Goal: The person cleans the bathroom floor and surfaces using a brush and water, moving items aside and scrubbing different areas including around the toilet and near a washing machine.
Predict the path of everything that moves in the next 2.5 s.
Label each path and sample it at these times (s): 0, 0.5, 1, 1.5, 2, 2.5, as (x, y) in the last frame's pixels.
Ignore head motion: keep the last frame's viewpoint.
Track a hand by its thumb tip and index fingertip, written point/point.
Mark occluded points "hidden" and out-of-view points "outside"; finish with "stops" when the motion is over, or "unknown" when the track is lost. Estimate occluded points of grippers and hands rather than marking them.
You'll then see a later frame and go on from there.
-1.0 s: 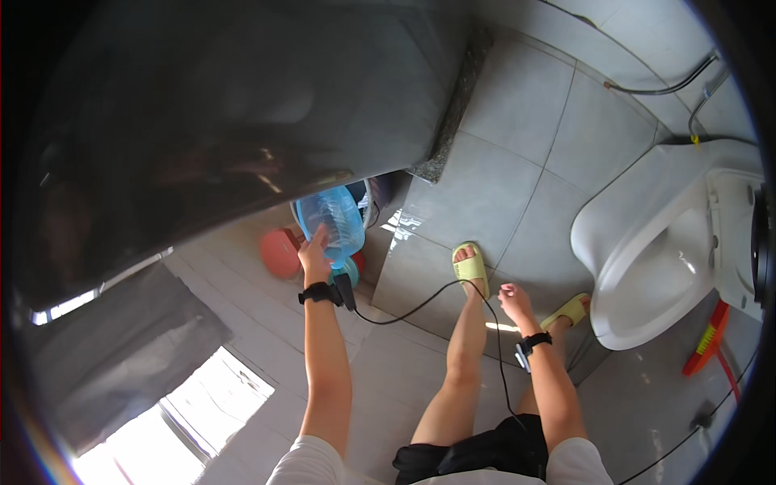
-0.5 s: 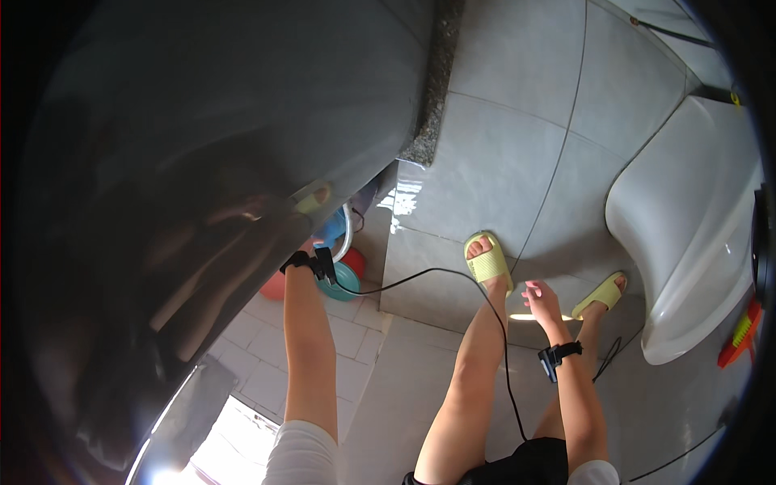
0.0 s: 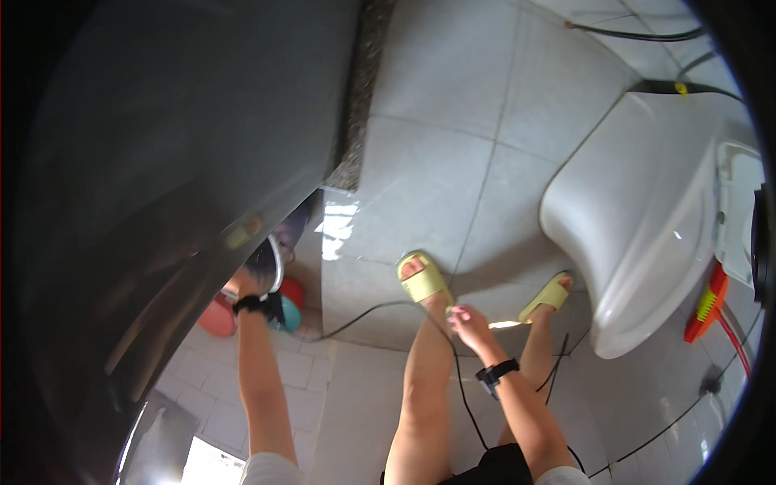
translucent blue plastic basin: (269, 282) (275, 314) (475, 288) (665, 228) (673, 337) (626, 326)
left hand: (215, 251)/(211, 252) (297, 350)/(291, 356) (473, 348)/(480, 345) (615, 317)/(606, 319) (602, 264)/(597, 236) (590, 265)/(598, 238)
right hand: (446, 308)/(444, 307) (444, 335)/(444, 325) (517, 339)/(526, 290) (677, 289)/(668, 255) (673, 385)/(669, 358) (627, 342)/(624, 341)

